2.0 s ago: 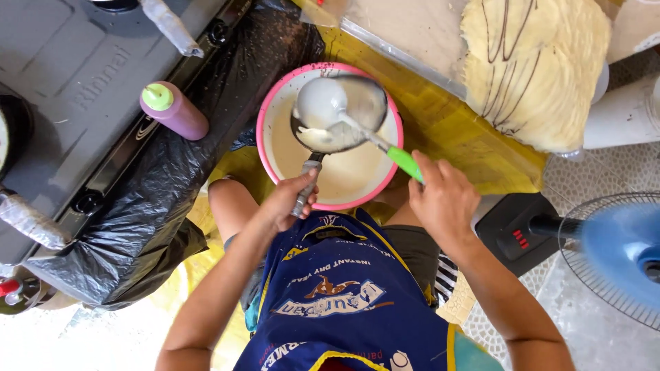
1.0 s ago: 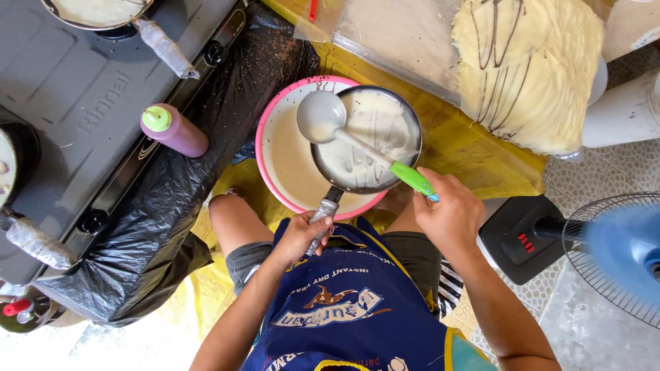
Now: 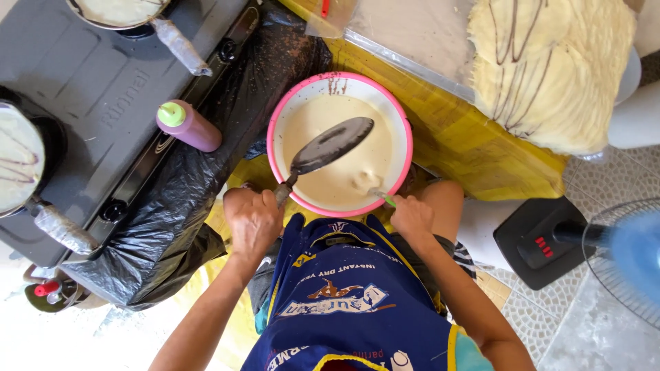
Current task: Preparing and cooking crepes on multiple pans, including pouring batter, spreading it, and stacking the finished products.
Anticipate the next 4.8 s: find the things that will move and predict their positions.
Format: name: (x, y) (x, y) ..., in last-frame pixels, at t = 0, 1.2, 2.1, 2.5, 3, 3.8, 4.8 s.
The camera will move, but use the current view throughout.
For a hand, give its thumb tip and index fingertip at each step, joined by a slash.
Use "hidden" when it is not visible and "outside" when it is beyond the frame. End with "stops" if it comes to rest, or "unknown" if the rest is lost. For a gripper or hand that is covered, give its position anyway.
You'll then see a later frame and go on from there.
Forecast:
small frying pan with wrapped handle: (332, 145) (250, 49) outside stops
small frying pan with wrapped handle: (118, 9) outside (526, 43) (543, 45) (549, 21) (295, 32) (177, 127)
ladle with green handle: (379, 194) (395, 208) stops
crepe with chocolate zigzag: (118, 8) outside (525, 44) hidden hidden (502, 33) (530, 35)
left hand: (288, 197)/(268, 204) (258, 136)/(264, 153) (221, 105)/(279, 117) (297, 186)/(325, 201) (325, 189)/(342, 198) (340, 181)/(330, 162) (241, 245)/(250, 243)
right hand: (398, 211)/(392, 200) outside (510, 160)/(496, 143) (547, 137)/(563, 102) (578, 90)/(586, 57) (363, 141)/(364, 144) (505, 80)/(508, 77)

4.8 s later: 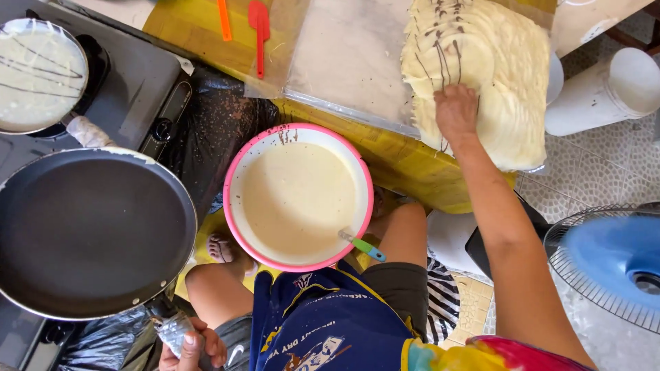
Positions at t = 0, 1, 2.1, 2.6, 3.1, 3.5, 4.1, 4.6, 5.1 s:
small frying pan with wrapped handle: (91, 233) (84, 285) (116, 239) (141, 218) (166, 197) (418, 231) (447, 280) (448, 281) (336, 205)
squeeze bottle with green cap: hidden (181, 208) (208, 174) (135, 205) stops
red spatula: (260, 35) (260, 35) (260, 35) (260, 35) (276, 35) (466, 271) (463, 307) (456, 304) (451, 268)
left hand: (190, 335)/(202, 326) (165, 361)/(178, 363) (188, 336)/(198, 338) unknown
right hand: (438, 101)/(440, 97) (176, 235)/(174, 189) (194, 211)/(191, 153) (246, 108)/(230, 99) (285, 54)/(278, 45) (469, 283)/(469, 286) (463, 328)/(459, 326) (456, 324)/(454, 323) (454, 293)/(457, 279)

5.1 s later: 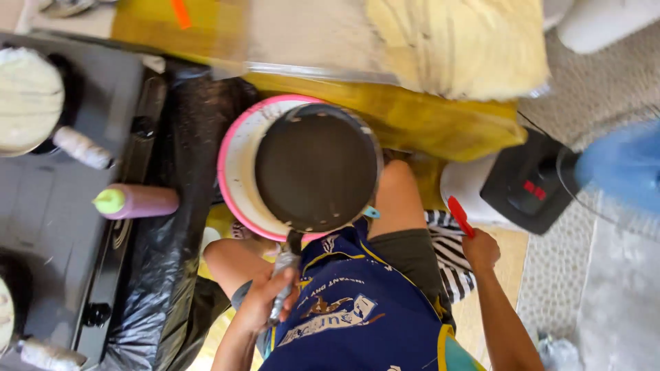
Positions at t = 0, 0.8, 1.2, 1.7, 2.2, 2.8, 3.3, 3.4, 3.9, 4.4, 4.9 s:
small frying pan with wrapped handle: (318, 168) (218, 206) (231, 204) (252, 185) (234, 178) (225, 158) (284, 185) (287, 183) (293, 171) (248, 183) (270, 195)
ladle with green handle: (369, 212) (369, 212) (342, 190) (348, 162) (296, 171) (269, 186) (308, 166) (312, 166) (327, 151) (352, 177) (342, 208)
red spatula: (460, 217) (203, 41) stops
left hand: (291, 271)/(296, 282) (238, 288)/(244, 303) (254, 278)/(256, 302) (252, 253)/(241, 272) (242, 240)/(252, 254) (268, 241)/(280, 246) (271, 232)/(278, 251) (278, 237)/(281, 254) (288, 254)/(296, 264) (247, 262)/(232, 275) (242, 262)/(231, 277)
right hand: (467, 242)/(468, 227) (247, 96)/(249, 84) (350, 188)/(357, 194) (400, 166)/(387, 152) (362, 181)/(337, 172) (354, 199)/(323, 191) (368, 192)/(352, 170) (368, 193)/(355, 170) (389, 190)/(378, 169) (395, 201)/(391, 181) (372, 222)/(361, 208)

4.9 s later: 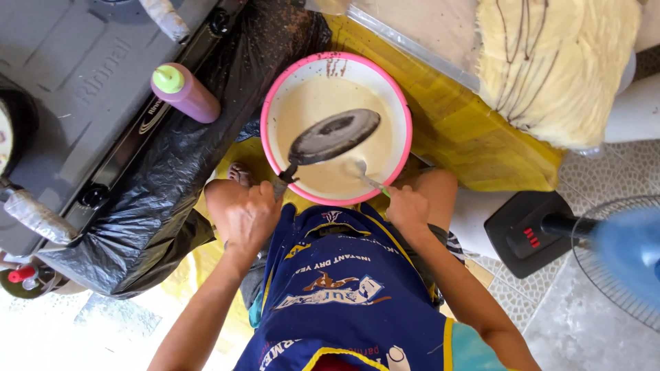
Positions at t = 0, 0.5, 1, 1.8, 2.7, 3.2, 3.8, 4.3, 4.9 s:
small frying pan with wrapped handle: (334, 137) (299, 144) (262, 124) outside hidden hidden hidden hidden hidden
small frying pan with wrapped handle: (4, 139) (4, 139) outside (317, 54) (525, 27) (486, 0) outside outside (430, 13)
ladle with green handle: (373, 183) (371, 193) (387, 196) stops
crepe with chocolate zigzag: hidden outside outside (286, 54) (437, 44) (503, 40) (503, 40) (503, 40) (466, 68)
left hand: (281, 190)/(267, 199) (281, 187)/(276, 194) (234, 182)/(236, 193) (14, 188)/(52, 187) (172, 228)/(206, 240) (295, 205)/(300, 220) (424, 98)/(416, 100) (434, 63)/(421, 58) (443, 59)/(438, 42)
right hand: (395, 206)/(387, 191) (364, 208)/(371, 191) outside/(23, 226) (374, 158)/(342, 142) (554, 116)/(571, 80) (570, 45)/(572, 8) (453, 97)/(438, 107) (501, 86)/(497, 92) (478, 63)/(485, 64)

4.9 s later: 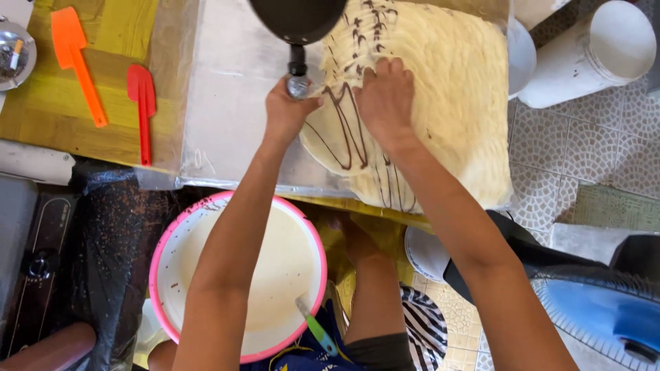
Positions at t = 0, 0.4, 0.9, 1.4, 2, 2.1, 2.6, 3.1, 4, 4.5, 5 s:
small frying pan with wrapped handle: (297, 12) (331, 9) outside (191, 11) outside outside (203, 298) (251, 281) outside (181, 305) (186, 269)
ladle with green handle: (316, 329) (316, 329) (316, 329) (316, 329) (316, 329) (316, 329) (316, 329) (316, 329) (332, 244) (337, 217) (308, 233)
squeeze bottle with green cap: (54, 350) (54, 350) (54, 350) (54, 350) (13, 356) (4, 353) (250, 333) (280, 296) outside outside outside
crepe with chocolate zigzag: (338, 129) (336, 138) (355, 139) (351, 95) stops
left hand: (319, 103)/(305, 82) (328, 104)/(319, 80) (345, 107)/(338, 68) (305, 154)/(288, 138) outside outside outside (273, 362)/(277, 361) outside outside (200, 338)/(194, 351)
right hand: (363, 87)/(372, 82) (348, 111)/(354, 104) (400, 121)/(400, 101) (379, 197)/(382, 185) (70, 355)/(33, 305) (49, 348)/(28, 302) (257, 333)/(259, 272) (315, 310)/(323, 262) (61, 350)/(32, 297) (341, 226)/(349, 226) (362, 261)/(358, 239)

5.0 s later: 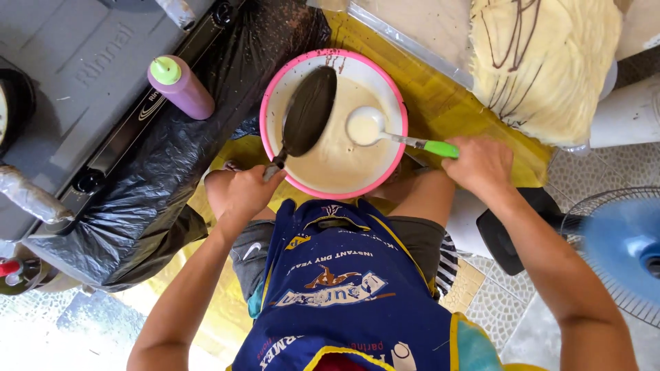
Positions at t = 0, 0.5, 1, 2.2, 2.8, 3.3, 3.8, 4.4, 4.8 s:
small frying pan with wrapped handle: (309, 111) (297, 99) (297, 89) (336, 116) (331, 121) (335, 125) (327, 122) (312, 122) outside
ladle with green handle: (400, 139) (371, 108) (365, 107) (400, 126) (397, 129) (376, 174) (375, 184) (359, 163) (359, 163)
left hand: (284, 173)/(265, 187) (280, 157)/(282, 177) (299, 180)/(308, 190) (307, 187)/(304, 203) (302, 191)/(294, 205) (263, 181)/(262, 190) (282, 179)/(271, 183) (298, 181)/(297, 190) outside/(198, 16)
right hand: (447, 160)/(447, 148) (429, 153)/(424, 129) (431, 155)/(425, 133) (437, 178)/(445, 159) (426, 178)/(435, 161) (399, 195)/(393, 185) (384, 197)/(385, 191) outside/(154, 2) outside

